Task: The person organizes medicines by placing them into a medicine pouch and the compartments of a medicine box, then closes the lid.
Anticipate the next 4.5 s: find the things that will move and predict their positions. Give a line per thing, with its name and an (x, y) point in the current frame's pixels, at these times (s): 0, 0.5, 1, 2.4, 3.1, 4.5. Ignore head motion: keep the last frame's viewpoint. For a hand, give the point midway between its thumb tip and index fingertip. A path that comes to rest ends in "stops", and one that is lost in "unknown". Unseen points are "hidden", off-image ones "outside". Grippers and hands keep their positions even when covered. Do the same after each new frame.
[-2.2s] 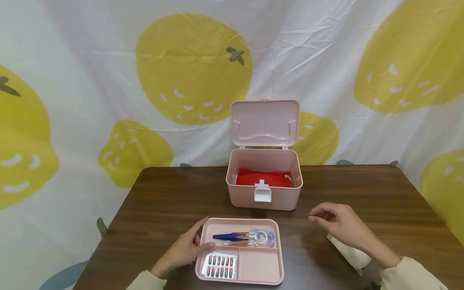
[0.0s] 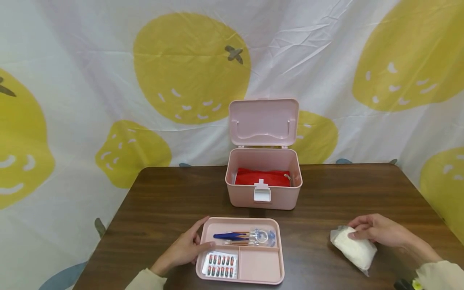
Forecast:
clear plastic packet of white gauze with teal print: (354, 248) (346, 238) hidden (284, 231) (261, 244) (258, 259)
right hand: (344, 227) (331, 215) unknown

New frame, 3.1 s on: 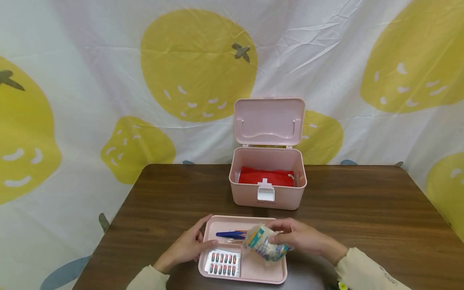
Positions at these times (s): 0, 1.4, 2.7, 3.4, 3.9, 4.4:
clear plastic packet of white gauze with teal print: (265, 243) (262, 258) (270, 258) stops
pink compartment tray: (242, 249) (242, 249) (242, 249) (243, 249) (251, 240) (261, 219)
left hand: (219, 223) (219, 223) (218, 223) (216, 227) (219, 220) (224, 203)
right hand: (266, 230) (259, 246) (279, 229) (275, 232) (286, 222) (298, 205)

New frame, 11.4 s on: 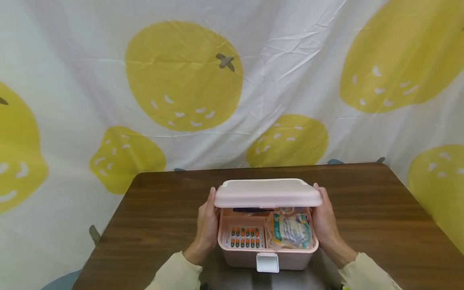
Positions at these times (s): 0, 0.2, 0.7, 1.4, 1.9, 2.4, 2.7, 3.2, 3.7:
left hand: (224, 185) (225, 188) (226, 196) (228, 200) stops
right hand: (309, 187) (307, 190) (305, 194) (301, 200) (260, 254) (260, 245) (259, 251) stops

